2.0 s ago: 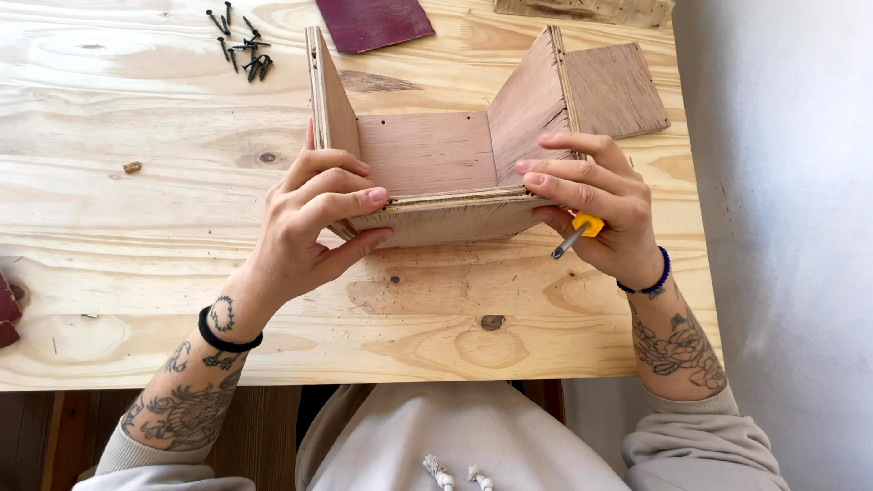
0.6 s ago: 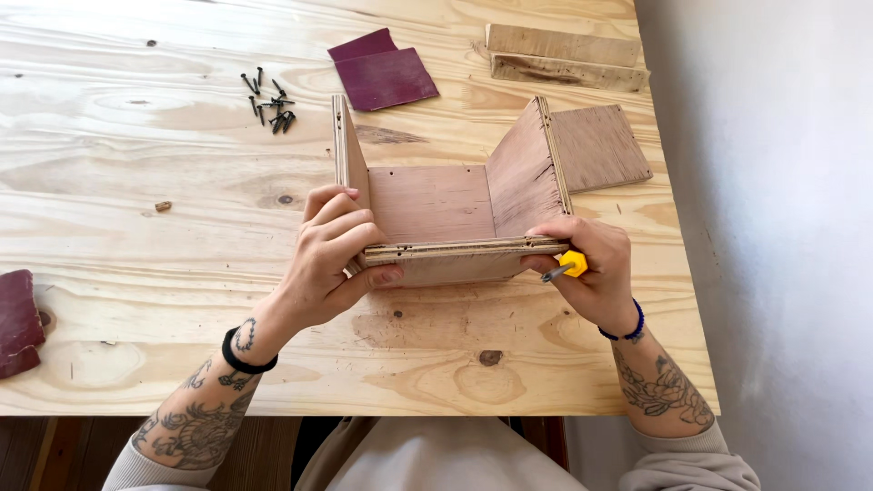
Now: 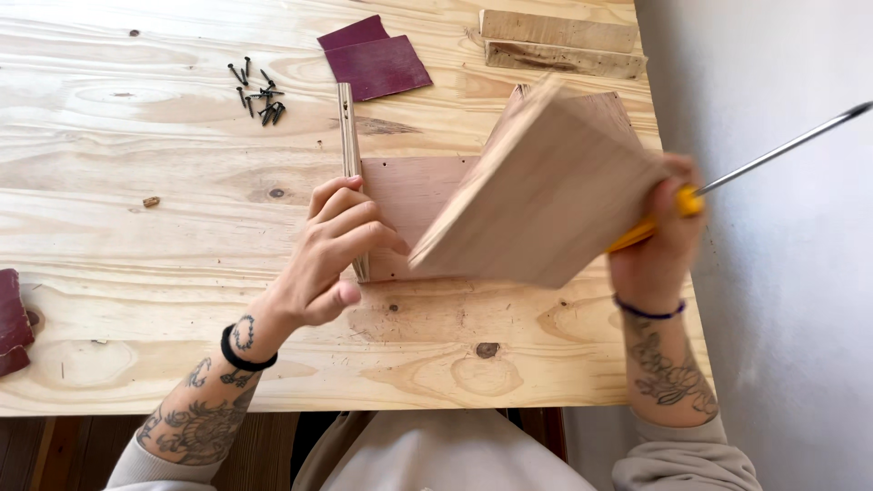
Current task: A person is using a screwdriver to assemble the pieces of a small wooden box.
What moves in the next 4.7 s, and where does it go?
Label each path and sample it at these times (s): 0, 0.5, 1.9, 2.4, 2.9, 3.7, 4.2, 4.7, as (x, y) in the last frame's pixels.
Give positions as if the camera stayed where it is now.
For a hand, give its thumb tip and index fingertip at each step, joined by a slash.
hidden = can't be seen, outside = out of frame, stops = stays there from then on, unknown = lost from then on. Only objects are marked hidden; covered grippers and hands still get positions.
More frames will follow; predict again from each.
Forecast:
yellow-handled screwdriver: (693, 199) (686, 173) (637, 169) (582, 299) (557, 294) stops
partly assembled plywood box: (416, 207) (440, 209) (430, 200) (437, 198) (437, 198) (437, 198) (430, 197) (429, 197)
square plywood panel: (543, 188) (604, 141) (584, 160) stops
plywood side panel with split edge: (510, 109) (529, 167) (491, 109) stops
left hand: (358, 316)/(395, 255) (359, 200)/(355, 237) (334, 41)/(331, 82) (381, 114)/(395, 121) (398, 252)/(420, 285) (520, 206)/(522, 143) (498, 197)/(479, 159) (500, 195)/(476, 179)
right hand: (673, 178)/(659, 172) (670, 142)/(672, 159) (625, 176)/(642, 169) (588, 311)/(572, 301) (566, 311)/(542, 281) (569, 295)/(546, 289) stops

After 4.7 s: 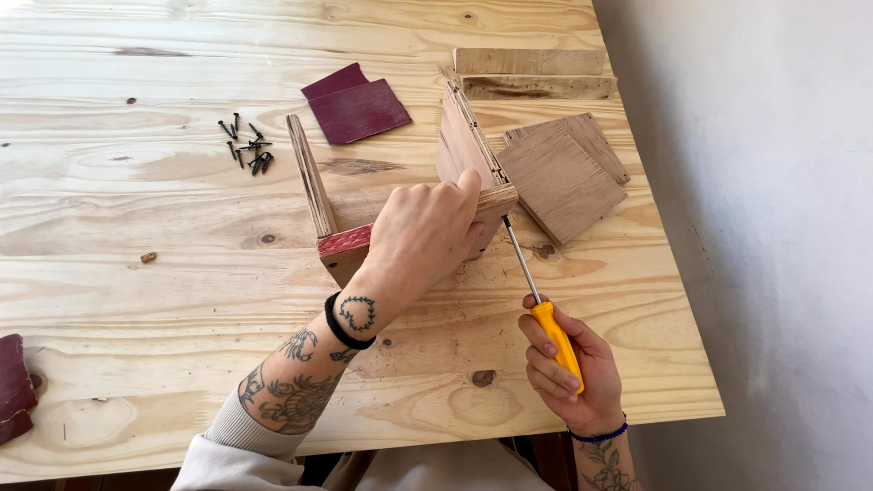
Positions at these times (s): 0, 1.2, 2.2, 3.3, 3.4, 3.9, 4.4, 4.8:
yellow-handled screwdriver: (542, 310) (557, 307) (548, 307) (538, 313) (539, 315) (555, 321) (633, 196) (666, 175)
left hand: (482, 221)/(456, 208) (447, 224)/(463, 218) (445, 209)/(462, 209) (463, 215)/(474, 218) (461, 215)/(474, 217) (462, 220)/(475, 219) (473, 241)/(469, 207) (471, 209)/(451, 156)
right hand: (554, 313)/(535, 307) (579, 329)/(555, 303) (555, 313)/(528, 286) (536, 326)/(532, 280) (535, 325)/(532, 280) (559, 325)/(531, 285) (577, 213)/(633, 177) (621, 169)/(639, 173)

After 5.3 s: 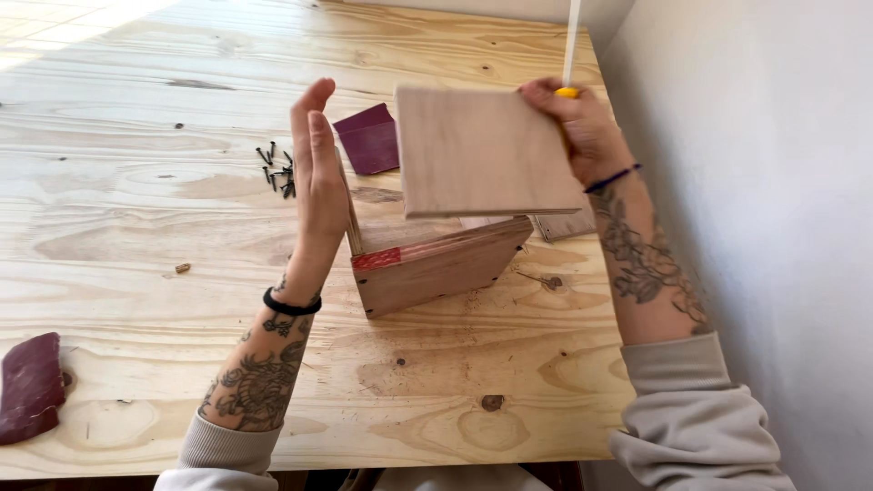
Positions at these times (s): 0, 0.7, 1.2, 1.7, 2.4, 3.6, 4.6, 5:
yellow-handled screwdriver: (567, 93) (519, 115) (497, 114) (491, 106) (492, 114) hidden (673, 209) (578, 372)
square plywood panel: (484, 151) (453, 169) (431, 174) (431, 178) (433, 186) (579, 91) (592, 197) (592, 197)
black screw: (521, 247) (521, 247) (520, 243) (520, 243) (523, 259) (522, 267) stops
left hand: (319, 119)/(335, 85) (414, 123)/(399, 115) (368, 122)/(377, 117) (357, 121)/(370, 119) (364, 123)/(377, 127) (356, 119)/(373, 151) (384, 158)/(379, 143) (496, 278)/(470, 257)
right hand: (526, 91)/(532, 92) (480, 104)/(483, 111) (461, 103)/(472, 111) (462, 105)/(471, 112) (472, 116)/(476, 129) (629, 66)/(609, 75) (650, 227)/(666, 206) (585, 367)/(554, 345)

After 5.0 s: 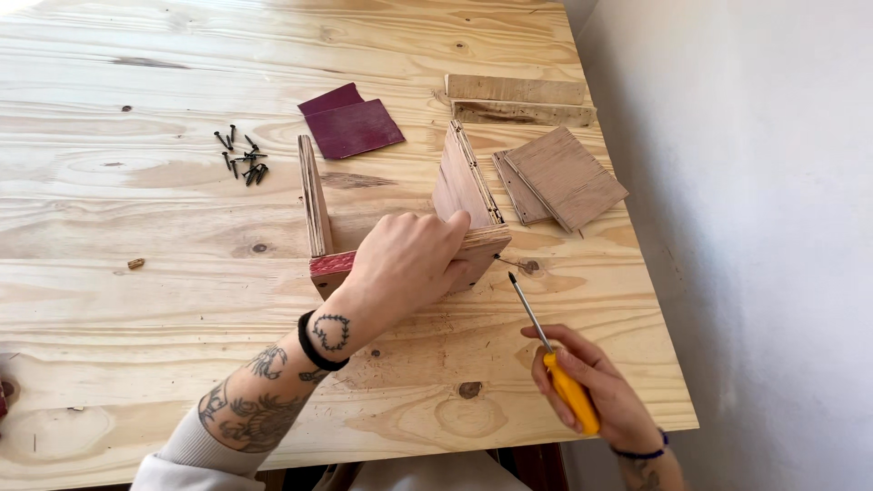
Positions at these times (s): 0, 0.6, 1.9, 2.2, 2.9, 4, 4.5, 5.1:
yellow-handled screwdriver: (551, 357) (529, 353) (544, 356) (558, 365) (543, 356) (543, 347) (528, 315) (533, 335)
partly assembled plywood box: (406, 265) (406, 265) (417, 276) (424, 284) (415, 274) (415, 272) (412, 265) (404, 262)
plywood side panel with split edge: (465, 180) (464, 178) (463, 189) (469, 193) (460, 186) (454, 182) (448, 177) (437, 174)
black screw: (496, 256) (497, 257) (506, 267) (510, 277) (504, 265) (500, 260) (498, 255) (489, 239)
left hand: (467, 264)/(439, 244) (465, 265)/(441, 244) (445, 265)/(454, 271) (449, 276)/(464, 281) (445, 263)/(454, 270) (445, 261)/(450, 268) (441, 253)/(449, 259) (520, 272)/(522, 270)
right hand: (558, 351)/(527, 330) (543, 340)/(506, 320) (553, 376)/(537, 339) (556, 374)/(532, 321) (530, 360)/(506, 305) (533, 349)/(518, 295) (523, 330)/(519, 281) (523, 325)/(515, 278)

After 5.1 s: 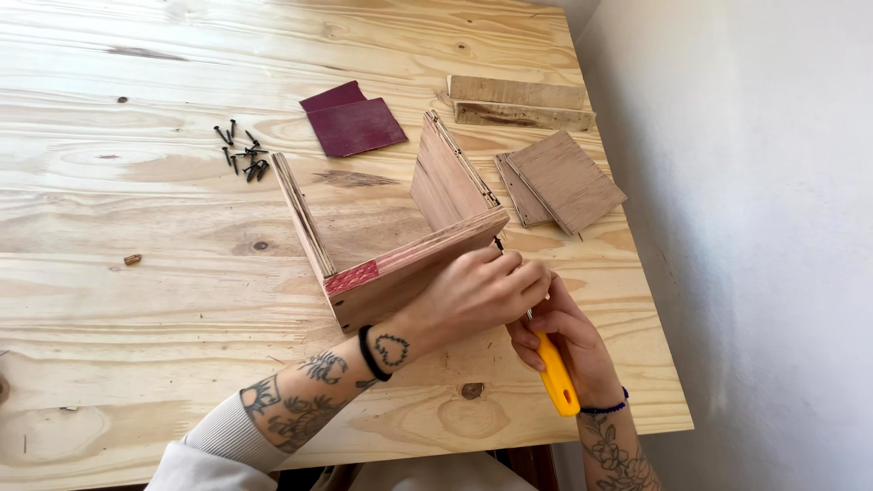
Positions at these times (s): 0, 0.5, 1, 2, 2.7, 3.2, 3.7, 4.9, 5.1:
yellow-handled screwdriver: (540, 337) (542, 321) (540, 322) (553, 312) (557, 311) (553, 314) (553, 314) (587, 299) (540, 240)
left hand: (529, 274)/(531, 273) (515, 261)/(510, 280) (487, 230)/(445, 242) (482, 232)/(444, 240) stops
right hand: (530, 327)/(523, 280) (587, 361)/(548, 372) (576, 350)/(534, 352) (560, 335)/(569, 320) (549, 338)/(571, 309) (573, 326)/(560, 310) (562, 328)/(563, 314) (541, 294)/(531, 291) (515, 235)/(494, 244)

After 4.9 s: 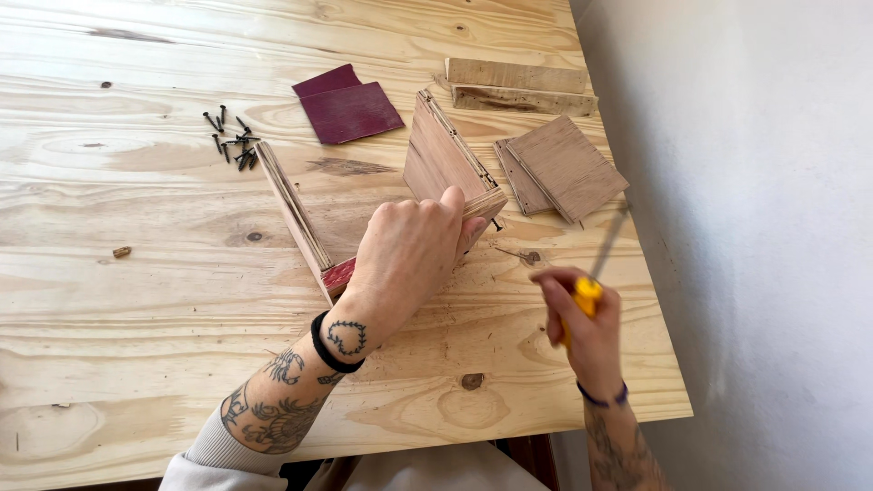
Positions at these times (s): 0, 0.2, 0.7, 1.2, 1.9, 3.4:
yellow-handled screwdriver: (589, 288) (542, 227) (544, 217) (535, 231) (534, 210) (556, 235)
plywood side panel with split edge: (446, 151) (447, 153) (448, 150) (448, 152) (447, 150) (506, 188)
black screw: (496, 224) (496, 224) (497, 224) (496, 223) (497, 226) (517, 243)
left hand: (480, 219)/(444, 228) (476, 219)/(445, 227) (478, 221)/(448, 227) (477, 218)/(446, 226) (477, 218)/(448, 224) (490, 237)/(459, 227)
right hand: (543, 283)/(533, 280) (515, 223)/(494, 232) (489, 232)/(503, 236) (487, 225)/(501, 222) (507, 220)/(513, 217) (528, 240)/(529, 243)

